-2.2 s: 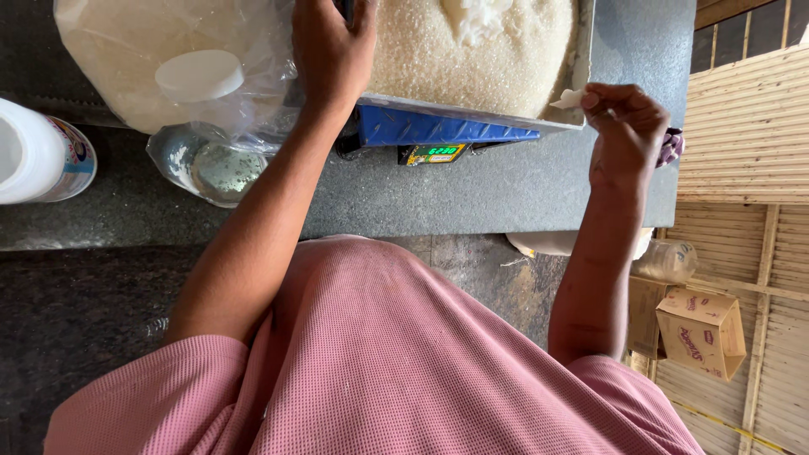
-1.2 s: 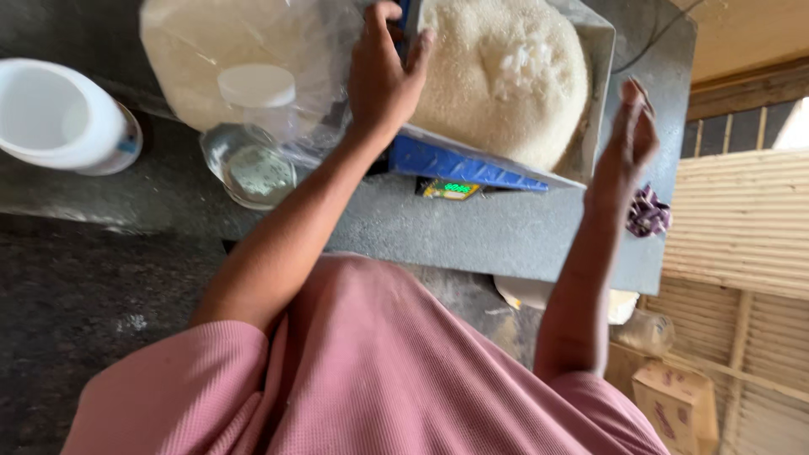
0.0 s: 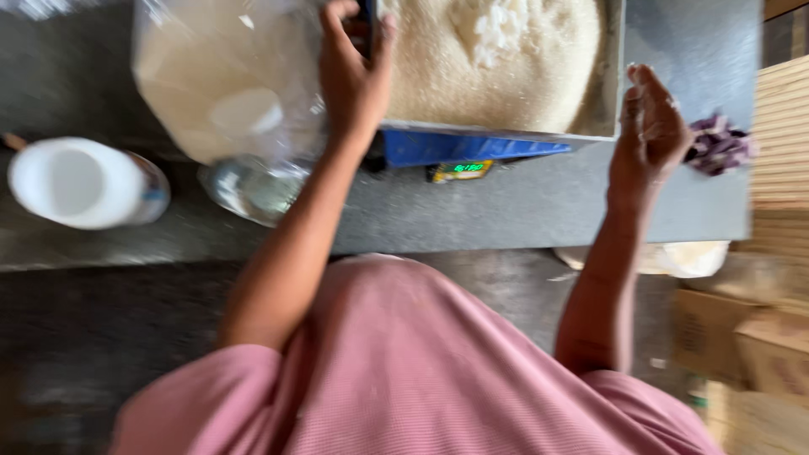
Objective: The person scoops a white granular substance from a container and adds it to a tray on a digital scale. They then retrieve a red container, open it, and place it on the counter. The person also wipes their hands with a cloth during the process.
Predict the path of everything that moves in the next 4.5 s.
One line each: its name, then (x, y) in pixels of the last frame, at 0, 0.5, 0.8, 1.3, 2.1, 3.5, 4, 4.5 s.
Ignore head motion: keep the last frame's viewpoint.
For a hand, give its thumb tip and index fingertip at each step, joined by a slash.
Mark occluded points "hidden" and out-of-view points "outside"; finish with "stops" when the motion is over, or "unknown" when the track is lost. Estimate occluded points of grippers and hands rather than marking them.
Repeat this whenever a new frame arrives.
left hand: (392, 20)/(358, 9) (400, 23)/(368, 9) (406, 25)/(374, 10) (413, 30)/(383, 13) (417, 31)/(387, 16) (420, 30)/(390, 16) (423, 28)/(393, 12) (425, 26)/(394, 11)
right hand: (639, 90)/(645, 70) (615, 138)/(613, 124) (622, 150)/(622, 134) (623, 175)/(620, 153) (609, 174)/(617, 162) (615, 164)/(634, 173) (594, 189)/(630, 178) (593, 207)/(622, 143)

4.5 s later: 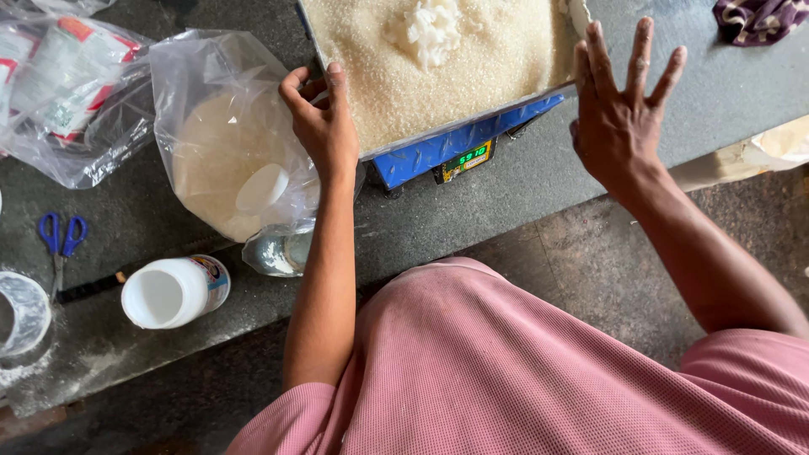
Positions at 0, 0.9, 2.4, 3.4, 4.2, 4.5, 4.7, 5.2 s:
left hand: (337, 68)/(313, 71) (323, 81)/(301, 84) (311, 82)/(321, 110) (326, 83)/(334, 111) (326, 73)/(300, 78) (330, 73)/(305, 76) (330, 70)/(311, 76) (333, 72)/(316, 83)
right hand: (594, 117)/(584, 43) (579, 99)/(565, 10) (590, 24)/(549, 1) (568, 26)/(599, 42) (560, 97)/(543, 57) (614, 53)/(591, 36) (606, 51)/(590, 21) (574, 41)/(579, 14)

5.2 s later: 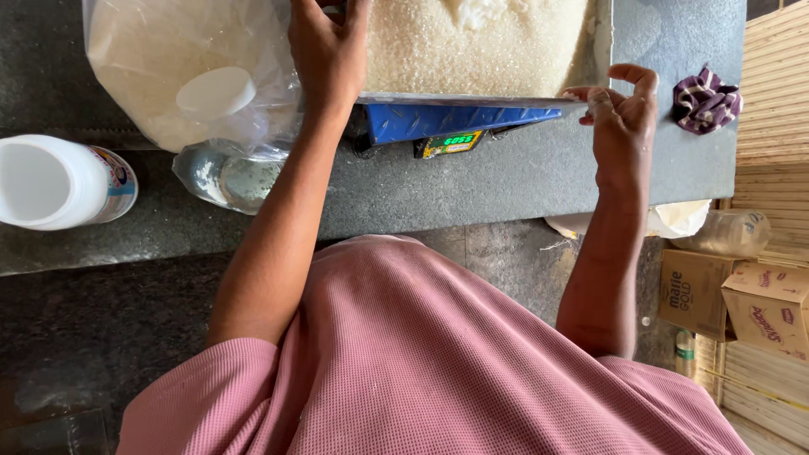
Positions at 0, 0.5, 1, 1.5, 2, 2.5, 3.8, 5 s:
round white jar lid: (215, 92) (215, 92) (215, 92) (215, 92) (215, 92) (215, 92) (4, 172) outside
left hand: outside outside/(330, 6) outside outside outside outside (67, 188)/outside outside
right hand: (598, 92)/(614, 70) (587, 102)/(599, 93) (619, 79)/(603, 90) (547, 52)/(564, 26) (542, 32)/(547, 22) (547, 53)/(559, 35) (356, 158)/(375, 103) (49, 162)/(17, 87)

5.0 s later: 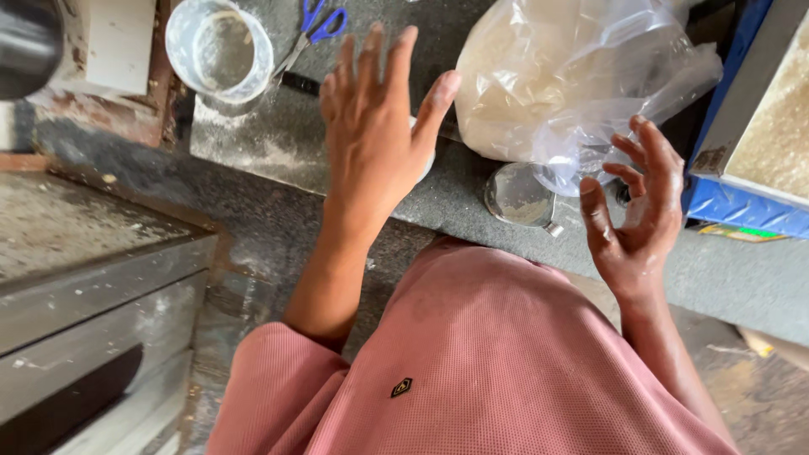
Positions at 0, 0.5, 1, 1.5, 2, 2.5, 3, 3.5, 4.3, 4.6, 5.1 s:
white plastic jar with blue label: (425, 167) (425, 167) (425, 167) (387, 176) (134, 133) (127, 130) outside outside outside stops
round white jar lid: (421, 145) (421, 145) (421, 145) (300, 224) outside hidden hidden hidden hidden hidden hidden
left hand: (451, 84)/(406, 28) (462, 81)/(415, 43) (354, 138)/(334, 102) (148, 179)/(182, 158) outside outside outside outside outside outside outside
right hand: (587, 182)/(643, 134) (585, 171)/(640, 119) (446, 246)/(481, 157) (278, 233)/(281, 167) outside outside outside outside outside outside outside

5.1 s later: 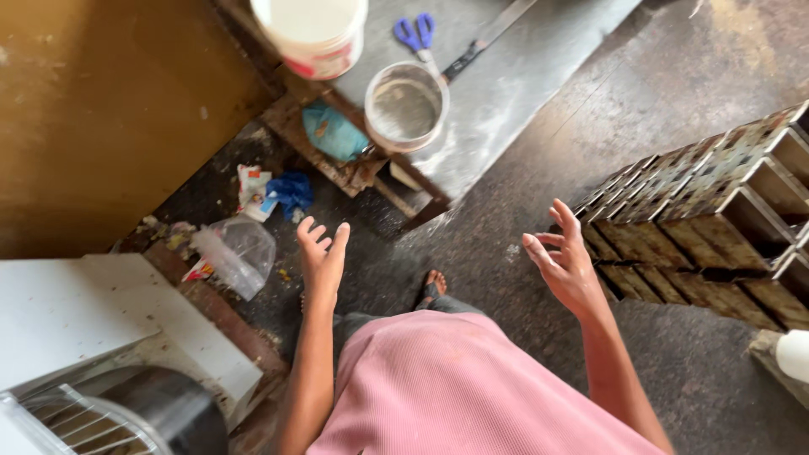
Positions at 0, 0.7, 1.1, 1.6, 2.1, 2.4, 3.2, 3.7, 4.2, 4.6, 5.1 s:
left hand: (344, 227)/(309, 218) (576, 45)/(564, 26) (581, 16)/(560, 2) outside outside outside outside outside outside stops
right hand: (526, 239)/(557, 199) (679, 125)/(679, 118) outside outside outside outside outside outside outside outside outside

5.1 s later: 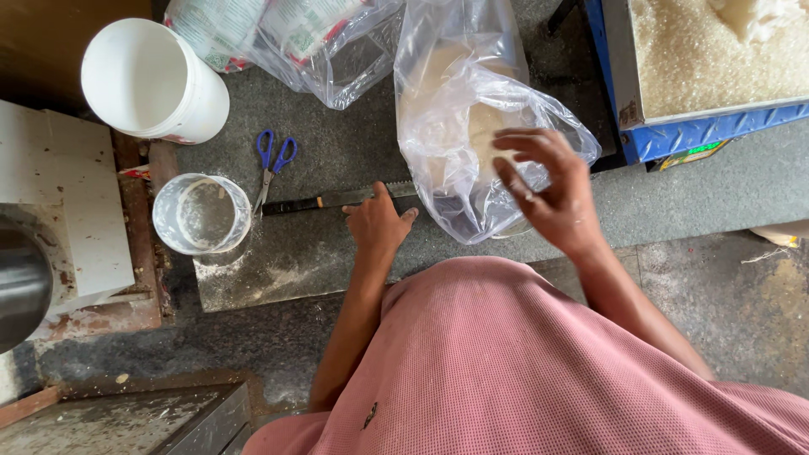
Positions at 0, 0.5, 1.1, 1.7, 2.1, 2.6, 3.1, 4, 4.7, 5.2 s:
left hand: (415, 214)/(381, 195) (413, 210)/(378, 193) (413, 209)/(379, 194) (412, 208)/(380, 195) (411, 207)/(380, 195) (411, 207)/(379, 194) (412, 206)/(380, 194) (415, 204)/(382, 187) (413, 199)/(379, 180) (414, 196)/(379, 179)
right hand: (495, 168)/(491, 150) (539, 150)/(542, 136) (541, 151)/(544, 138) (542, 150)/(547, 135) (539, 150)/(545, 135) (540, 150)/(546, 133) (536, 152)/(542, 131) (539, 149)/(538, 136) (534, 150)/(535, 139) (525, 151)/(529, 141)

